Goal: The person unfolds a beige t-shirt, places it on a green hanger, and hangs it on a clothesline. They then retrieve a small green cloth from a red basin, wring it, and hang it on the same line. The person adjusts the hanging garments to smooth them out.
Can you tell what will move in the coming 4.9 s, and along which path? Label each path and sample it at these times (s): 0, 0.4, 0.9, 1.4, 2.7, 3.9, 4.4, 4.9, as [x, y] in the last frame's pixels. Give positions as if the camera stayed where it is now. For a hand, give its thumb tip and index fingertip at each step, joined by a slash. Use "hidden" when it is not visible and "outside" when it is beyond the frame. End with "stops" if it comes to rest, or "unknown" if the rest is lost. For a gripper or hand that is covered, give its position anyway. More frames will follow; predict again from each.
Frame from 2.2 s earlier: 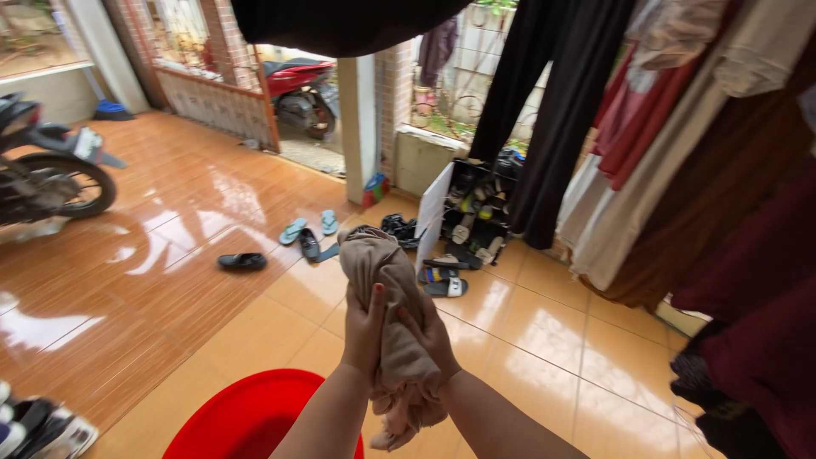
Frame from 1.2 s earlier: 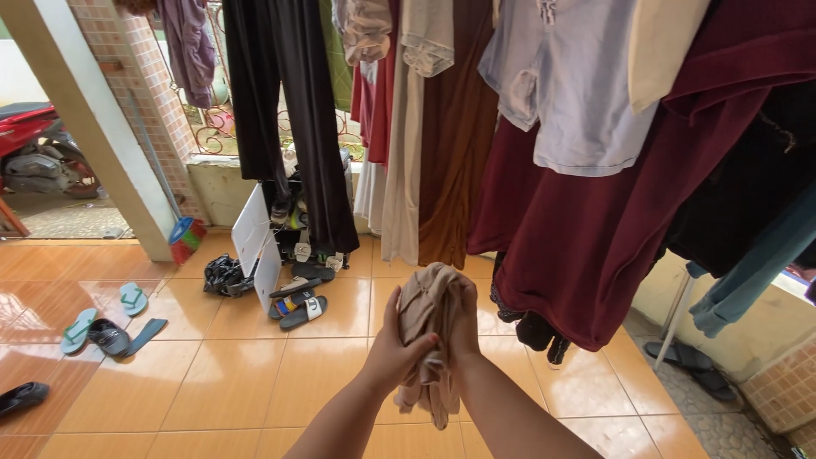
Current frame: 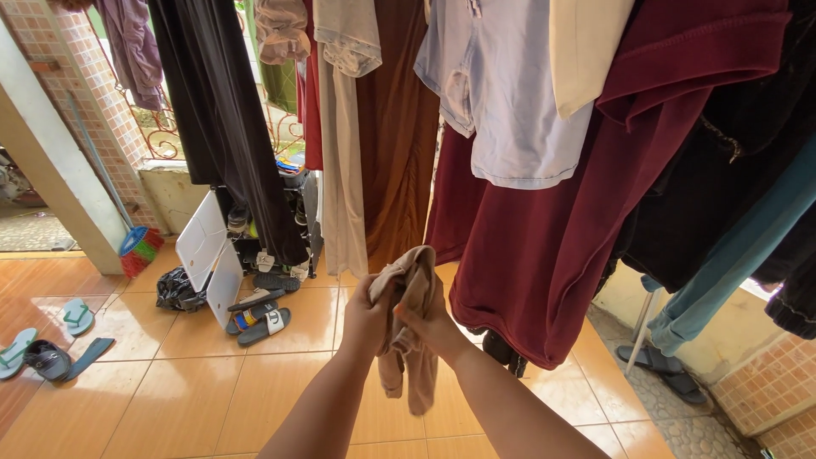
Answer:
beige t-shirt: [408, 321] [418, 332] [419, 322] [417, 308] [404, 310] [406, 328] [385, 304] [382, 330]
left hand: [395, 283]/[393, 276] [414, 284]/[361, 253] [421, 304]/[399, 266] [417, 275]/[368, 253] [424, 322]/[368, 272] [407, 304]/[382, 271] [362, 274]/[362, 269] [371, 270]/[378, 262]
right hand: [391, 312]/[426, 261] [411, 283]/[424, 262] [417, 279]/[430, 258] [418, 287]/[422, 289] [417, 272]/[430, 272] [430, 269]/[433, 281] [408, 294]/[425, 311] [381, 284]/[392, 251]

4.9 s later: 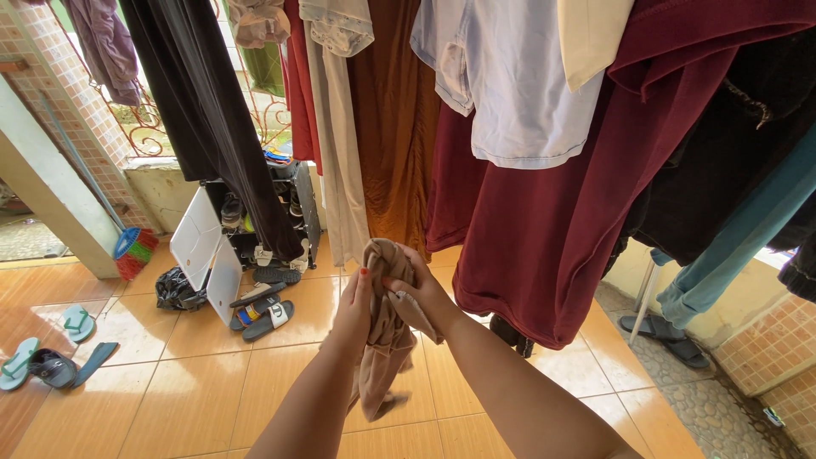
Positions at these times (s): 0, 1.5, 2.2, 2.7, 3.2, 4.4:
beige t-shirt: [385, 325] [384, 340] [391, 339] [399, 362] [411, 349] [392, 353]
left hand: [370, 265]/[376, 255] [349, 266]/[331, 220] [342, 259]/[329, 236] [375, 282]/[373, 231] [430, 303]/[387, 250] [316, 266]/[324, 283]
right hand: [381, 278]/[391, 242] [382, 319]/[380, 287] [449, 246]/[438, 247] [384, 312]/[391, 244] [429, 229]/[415, 233] [403, 257]/[406, 253]

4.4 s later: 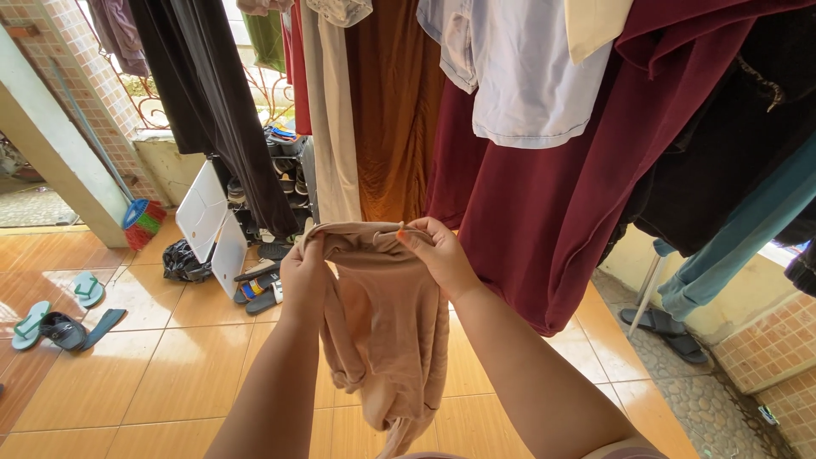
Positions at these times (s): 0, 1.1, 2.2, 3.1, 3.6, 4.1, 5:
beige t-shirt: [385, 325] [390, 312] [328, 326] [306, 324] [297, 328] [305, 315] [341, 318]
left hand: [314, 237]/[321, 255] [415, 288]/[358, 230] [344, 266]/[332, 233] [277, 273]/[274, 264] [278, 266]/[264, 265] [270, 248]/[276, 243] [321, 299]/[320, 292]
right hand: [399, 233]/[403, 229] [382, 204]/[390, 191] [370, 232]/[366, 229] [336, 203]/[330, 220] [367, 203]/[379, 213] [397, 226]/[403, 247] [330, 211]/[346, 237]

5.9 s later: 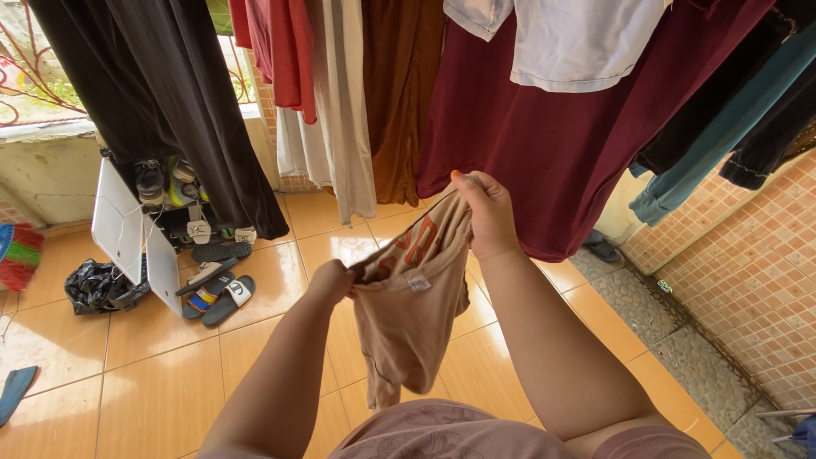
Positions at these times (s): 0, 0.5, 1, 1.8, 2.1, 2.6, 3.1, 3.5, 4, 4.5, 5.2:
beige t-shirt: [411, 303] [389, 277] [365, 277] [375, 277] [368, 280] [361, 293] [374, 292] [389, 295] [473, 289] [639, 326] [693, 360]
left hand: [357, 276]/[351, 285] [299, 236]/[299, 234] [265, 201]/[251, 197] [280, 224]/[293, 213] [265, 230]/[290, 234] [271, 262]/[271, 223] [287, 250]/[279, 219] [306, 243]/[304, 218] [409, 223]/[414, 200] [568, 238]/[583, 220] [642, 251]/[655, 239]
right hand: [454, 173]/[473, 199] [477, 183]/[474, 203] [468, 223]/[476, 208] [450, 243]/[462, 197] [461, 231]/[457, 193] [451, 246]/[447, 199] [464, 248]/[460, 207] [486, 256]/[483, 214] [595, 271]/[597, 230] [788, 360]/[806, 317] outside

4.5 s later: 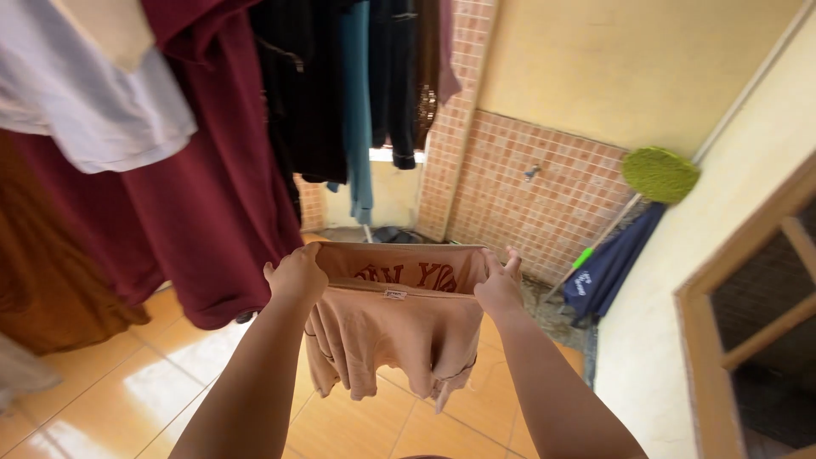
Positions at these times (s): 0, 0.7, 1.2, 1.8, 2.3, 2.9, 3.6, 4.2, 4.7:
beige t-shirt: [395, 321] [443, 324] [428, 258] [468, 165] [492, 136] [498, 44] [509, 10] stops
left hand: [310, 274]/[318, 249] [368, 255]/[378, 238] [347, 162]/[357, 138] [352, 7]/outside outside outside outside outside outside
right hand: [484, 290]/[481, 251] [533, 289]/[529, 255] [565, 192]/[554, 158] [636, 36]/outside outside outside outside outside outside

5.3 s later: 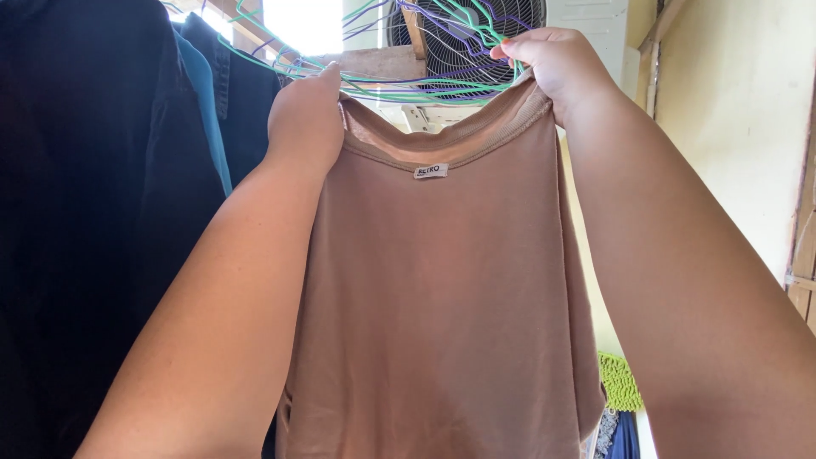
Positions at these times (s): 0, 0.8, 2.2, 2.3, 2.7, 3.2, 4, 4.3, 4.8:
beige t-shirt: [436, 287] [450, 306] outside outside outside outside outside outside outside
green wire hanger: [427, 54] [437, 42] outside outside outside outside outside outside outside
left hand: [312, 115]/[333, 66] [312, 116]/[336, 29] outside outside outside outside outside outside outside
right hand: [500, 45]/[493, 51] [525, 11]/[551, 52] outside outside outside outside outside outside outside

